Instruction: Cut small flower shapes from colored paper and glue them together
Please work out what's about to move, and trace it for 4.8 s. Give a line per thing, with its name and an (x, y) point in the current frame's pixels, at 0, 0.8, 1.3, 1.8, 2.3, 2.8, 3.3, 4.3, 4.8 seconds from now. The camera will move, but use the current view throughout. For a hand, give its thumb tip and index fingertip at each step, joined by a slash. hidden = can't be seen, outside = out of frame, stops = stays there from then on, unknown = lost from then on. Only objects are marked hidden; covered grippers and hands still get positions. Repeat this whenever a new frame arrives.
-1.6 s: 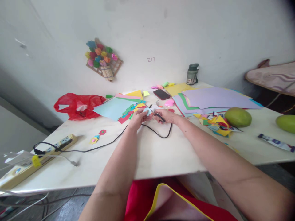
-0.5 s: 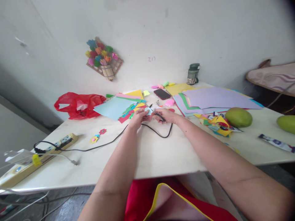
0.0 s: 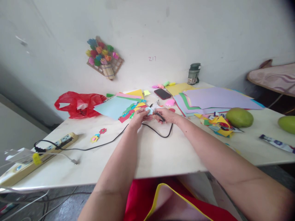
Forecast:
black-handled scissors: (156, 114) (159, 104) (159, 103) (159, 104) (159, 104) (161, 103) (160, 103) stops
left hand: (151, 111)/(148, 113) (153, 113)/(148, 114) stops
right hand: (152, 119)/(155, 117) (154, 113)/(157, 108) (154, 113)/(157, 107) (154, 113)/(156, 106) (156, 113)/(157, 108) (156, 111)/(159, 106) (156, 112)/(158, 105) (155, 112)/(157, 108) (155, 114)/(156, 108)

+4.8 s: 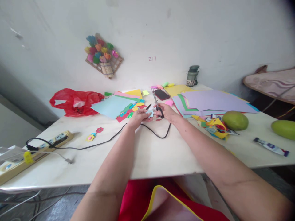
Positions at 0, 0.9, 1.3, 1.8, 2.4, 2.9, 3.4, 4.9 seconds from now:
black-handled scissors: (157, 104) (155, 111) (155, 113) stops
right hand: (153, 114)/(155, 108) (154, 120)/(157, 118) (154, 119)/(156, 119) (153, 118)/(156, 119) (153, 120)/(157, 120) (154, 120)/(157, 120) (154, 118)/(157, 120) (154, 120)/(154, 120)

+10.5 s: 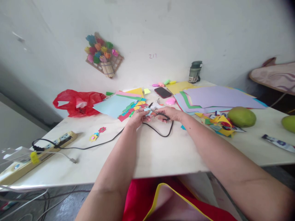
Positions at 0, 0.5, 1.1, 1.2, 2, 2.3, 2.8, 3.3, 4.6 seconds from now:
black-handled scissors: (156, 113) (159, 105) (160, 102) stops
small light blue paper flower: (148, 111) (150, 111) (153, 111) stops
left hand: (150, 111)/(149, 113) (152, 113)/(150, 113) (156, 115)/(153, 115) (156, 115)/(153, 115) (150, 106)/(150, 112) (153, 112)/(150, 112) stops
right hand: (155, 120)/(154, 117) (157, 115)/(157, 110) (157, 112)/(157, 106) stops

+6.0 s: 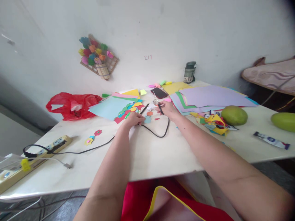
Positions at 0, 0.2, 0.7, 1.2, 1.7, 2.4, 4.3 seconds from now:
black-handled scissors: (158, 103) (158, 103) (163, 100) (170, 100) (173, 104) stops
small light blue paper flower: (147, 120) (147, 120) (144, 111) (136, 105) (133, 105) (123, 106) (124, 107)
shiny green plastic packet: hidden hidden hidden (133, 117) (133, 117) (133, 117) (127, 114)
left hand: (146, 120)/(145, 121) (146, 120)/(145, 121) (145, 110)/(140, 112) (136, 106)/(131, 107) (135, 105)/(131, 106) (122, 103)/(120, 107) (124, 104)/(122, 108)
right hand: (153, 110)/(157, 106) (153, 109)/(156, 105) (160, 106)/(162, 104) (171, 105)/(173, 104) (175, 109)/(177, 106) (156, 111)/(157, 112) (133, 118)/(135, 117)

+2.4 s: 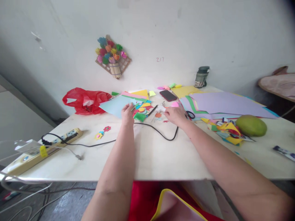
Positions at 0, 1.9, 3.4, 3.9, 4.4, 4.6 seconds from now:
small light blue paper flower: (133, 105) (134, 106) hidden (138, 106) (142, 107) (142, 106)
shiny green plastic packet: (140, 117) (138, 113) (144, 115) (156, 99) (158, 105) (155, 111)
right hand: (165, 113)/(166, 114) (142, 118)/(144, 117) (149, 113)/(150, 115) (159, 102)/(161, 104) (163, 103)/(163, 103) (158, 107)/(158, 106)

